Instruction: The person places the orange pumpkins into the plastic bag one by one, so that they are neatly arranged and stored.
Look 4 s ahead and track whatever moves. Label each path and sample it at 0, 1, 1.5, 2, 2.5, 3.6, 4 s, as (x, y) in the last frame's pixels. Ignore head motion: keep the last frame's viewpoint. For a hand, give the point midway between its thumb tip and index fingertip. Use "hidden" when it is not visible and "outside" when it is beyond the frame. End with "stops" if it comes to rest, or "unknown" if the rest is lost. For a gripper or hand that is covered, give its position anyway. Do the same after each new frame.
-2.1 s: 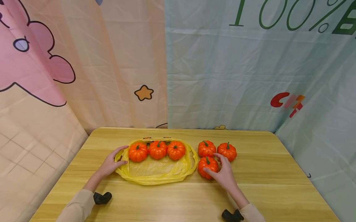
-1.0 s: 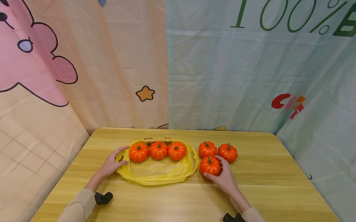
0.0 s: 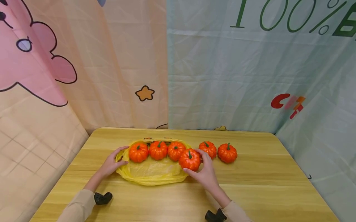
small orange pumpkin: (190, 160) (161, 162) (150, 163) (146, 167) (144, 168) (140, 169) (139, 169)
right hand: (187, 160) (158, 162) (147, 164) (142, 167) (141, 167) (138, 169) (137, 170)

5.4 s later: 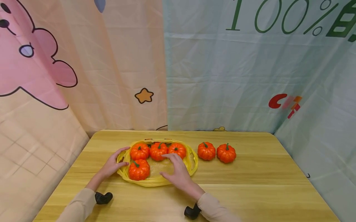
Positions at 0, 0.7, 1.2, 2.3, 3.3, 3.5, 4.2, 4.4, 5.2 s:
small orange pumpkin: (226, 154) (226, 154) (226, 154) (226, 154) (225, 154) (225, 153) (228, 148) (226, 146) (196, 154)
right hand: (160, 166) (183, 158) (203, 148) (232, 149) (229, 154) (229, 154) (230, 150) (228, 148) (197, 155)

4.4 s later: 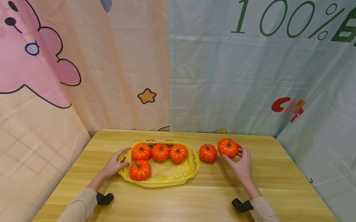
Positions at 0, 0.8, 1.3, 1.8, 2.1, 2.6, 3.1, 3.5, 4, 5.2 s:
small orange pumpkin: (228, 149) (198, 156) (179, 162) (167, 168) (165, 170) (162, 171) (159, 170) stops
right hand: (230, 150) (199, 157) (180, 163) (167, 169) (164, 171) (162, 172) (159, 170) (159, 170) (169, 164) (209, 149)

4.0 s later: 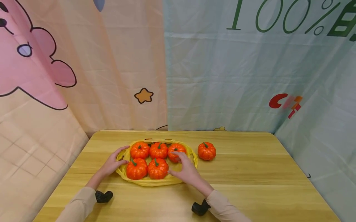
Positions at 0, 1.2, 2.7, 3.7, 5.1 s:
small orange pumpkin: (206, 151) (206, 151) (206, 153) (185, 158) (178, 170)
right hand: (168, 163) (207, 147) (206, 151) (186, 159) (177, 171)

